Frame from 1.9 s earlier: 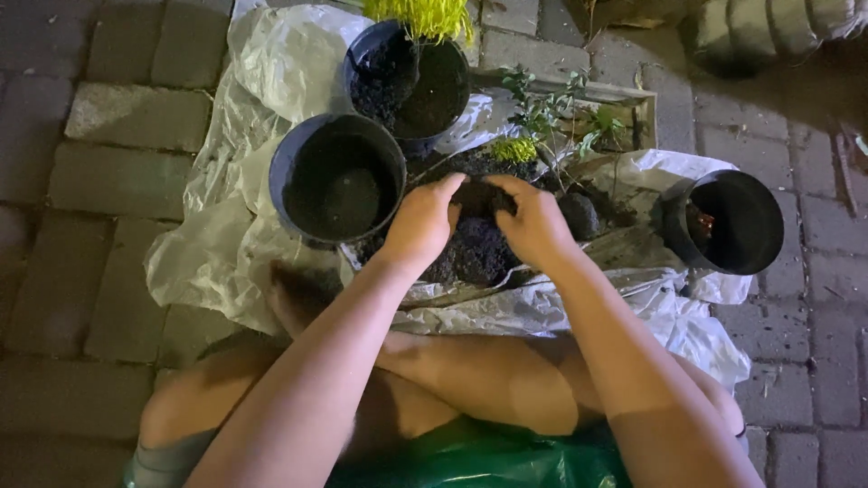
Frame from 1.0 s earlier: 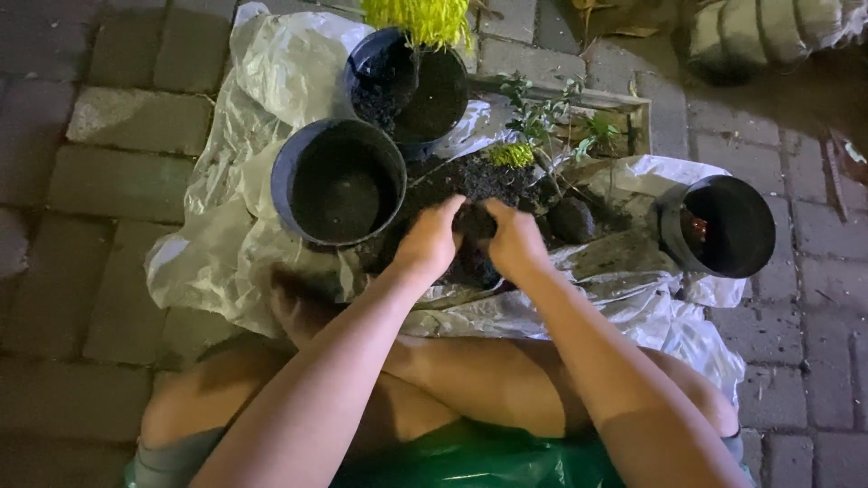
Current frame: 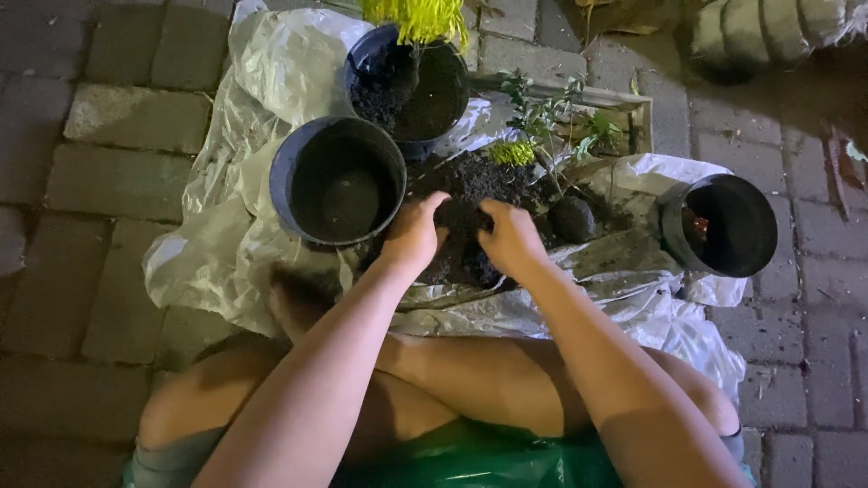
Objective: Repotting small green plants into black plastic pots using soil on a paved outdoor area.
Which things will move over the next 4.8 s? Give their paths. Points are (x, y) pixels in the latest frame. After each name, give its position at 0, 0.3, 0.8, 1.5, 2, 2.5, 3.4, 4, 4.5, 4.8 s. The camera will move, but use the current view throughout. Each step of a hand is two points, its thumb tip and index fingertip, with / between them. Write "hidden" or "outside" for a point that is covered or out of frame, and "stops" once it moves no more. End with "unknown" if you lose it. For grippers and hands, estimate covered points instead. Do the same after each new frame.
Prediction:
left hand: (444, 232)/(448, 197) (453, 230)/(453, 182) (450, 233)/(457, 192) (455, 262)/(455, 202) (452, 222)/(462, 193) (450, 224)/(461, 213) (450, 265)/(452, 204) (456, 231)/(467, 197) (449, 267)/(455, 210) (458, 242)/(454, 206)
right hand: (482, 233)/(479, 211) (493, 232)/(500, 196) (477, 231)/(478, 204) (485, 257)/(499, 222) (494, 222)/(488, 197) (503, 223)/(487, 192) (466, 261)/(464, 215) (510, 230)/(489, 198) (487, 265)/(482, 215) (483, 238)/(478, 211)

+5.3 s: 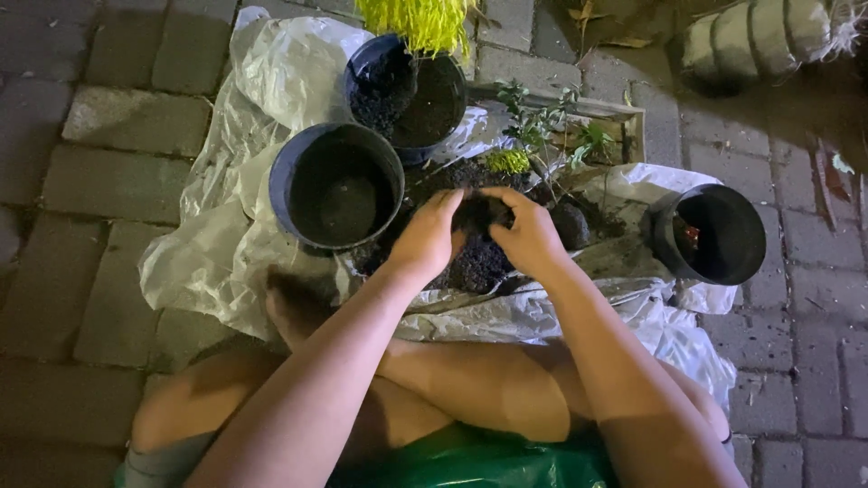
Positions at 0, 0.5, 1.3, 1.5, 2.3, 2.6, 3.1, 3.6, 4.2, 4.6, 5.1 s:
left hand: (458, 235)/(463, 189) (454, 256)/(450, 210) (453, 254)/(452, 202) (452, 259)/(453, 210) (454, 234)/(462, 219) (458, 229)/(460, 221) (454, 253)/(453, 216) (462, 232)/(469, 206) (453, 254)/(455, 219) (444, 259)/(448, 223) (456, 227)/(468, 202)
right hand: (498, 231)/(486, 196) (494, 232)/(490, 217) (492, 230)/(495, 209) (488, 248)/(494, 225) (489, 239)/(478, 214) (494, 238)/(484, 212) (493, 249)/(484, 232) (497, 237)/(494, 233) (494, 235)/(493, 225) (490, 258)/(476, 225) (491, 229)/(494, 211)

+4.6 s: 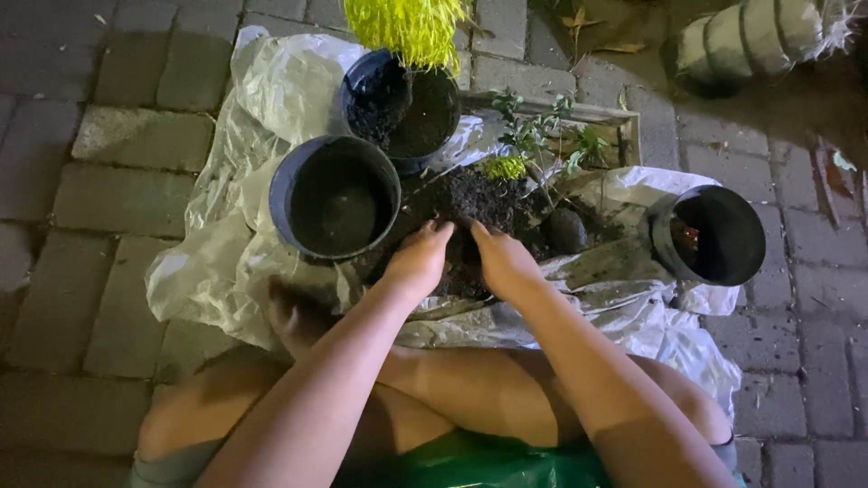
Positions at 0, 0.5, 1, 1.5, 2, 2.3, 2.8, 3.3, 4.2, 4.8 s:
left hand: (446, 263)/(449, 228) (456, 231)/(467, 207) (462, 232)/(461, 217) (454, 236)/(456, 217) (462, 231)/(461, 218) (460, 229)/(466, 213) (461, 242)/(457, 219) (452, 244)/(460, 211) (432, 252)/(445, 244) (448, 239)/(461, 212)
right hand: (491, 261)/(476, 228) (491, 232)/(493, 214) (499, 244)/(502, 212) (497, 239)/(489, 216) (475, 239)/(474, 224) (477, 239)/(474, 227) (495, 245)/(504, 231) (471, 241)/(465, 220) (483, 267)/(483, 264) (493, 239)/(489, 213)

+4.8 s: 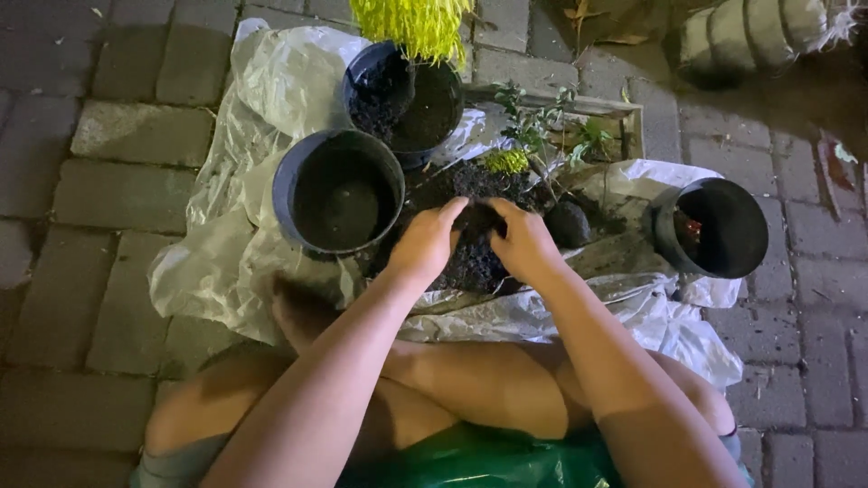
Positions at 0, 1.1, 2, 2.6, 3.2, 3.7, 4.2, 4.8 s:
left hand: (449, 234)/(461, 206) (448, 252)/(451, 217) (434, 253)/(432, 261) (446, 238)/(443, 213) (455, 261)/(453, 214) (453, 254)/(459, 223) (435, 267)/(443, 222) (446, 242)/(457, 202)
right hand: (494, 233)/(490, 208) (469, 250)/(477, 216) (475, 240)/(467, 227) (496, 228)/(490, 204) (470, 248)/(462, 217) (482, 248)/(478, 219) (473, 282)/(486, 226) (490, 244)/(487, 223)

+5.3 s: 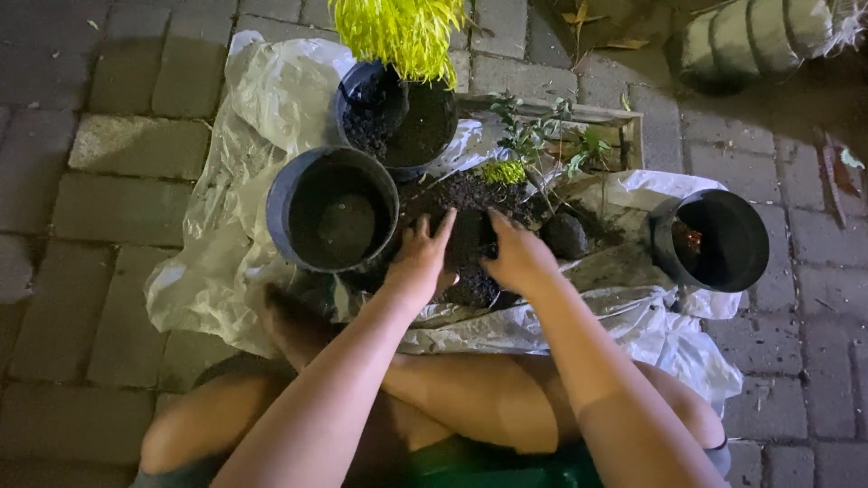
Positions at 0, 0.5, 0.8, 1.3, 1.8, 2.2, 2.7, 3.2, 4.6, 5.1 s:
left hand: (451, 275)/(450, 212) (454, 243)/(460, 207) (446, 249)/(460, 203) (441, 270)/(446, 227) (455, 251)/(455, 199) (445, 283)/(430, 252) (465, 279)/(472, 253) (430, 265)/(426, 248) (452, 280)/(451, 260) (457, 296)/(438, 275)
right hand: (485, 262)/(487, 213) (486, 235)/(475, 209) (491, 248)/(484, 207) (486, 269)/(469, 224) (491, 234)/(482, 197) (449, 258)/(443, 226) (504, 258)/(504, 236) (473, 267)/(458, 241) (480, 256)/(472, 245) (484, 249)/(474, 240)

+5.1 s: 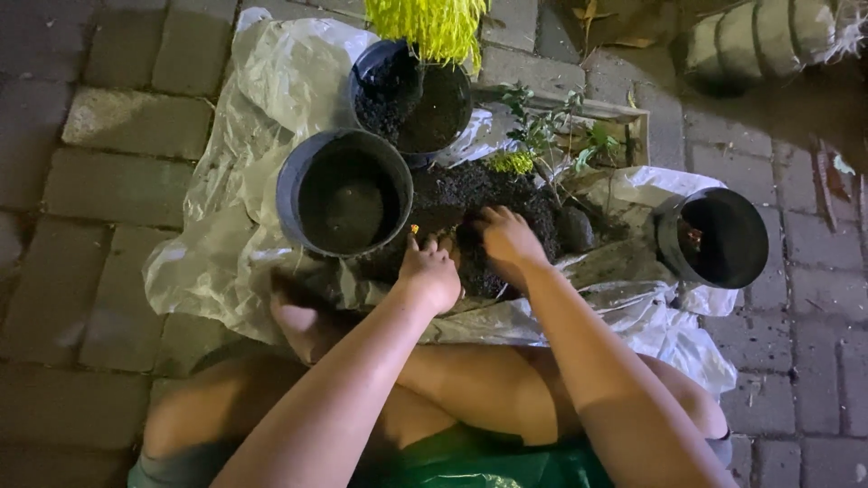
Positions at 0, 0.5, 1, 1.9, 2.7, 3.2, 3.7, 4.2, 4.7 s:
empty black plastic pot: (345, 194) (345, 194) (345, 194) (399, 228) (412, 227) (415, 226) (387, 212) (391, 218) (465, 221)
left hand: (463, 288)/(443, 267) (465, 288)/(452, 258) (347, 197)/(319, 166) (381, 227)/(357, 188) (391, 217)/(382, 180) (383, 210)/(380, 172) (334, 203)/(327, 170) (329, 207)/(329, 175) (414, 224)/(403, 194)
right hand: (489, 243)/(480, 234) (476, 249)/(464, 238) (438, 288)/(436, 244) (502, 220)/(498, 209) (505, 265)/(496, 220) (491, 206)/(494, 172) (449, 270)/(469, 207) (462, 250)/(460, 233) (540, 172)/(544, 144)

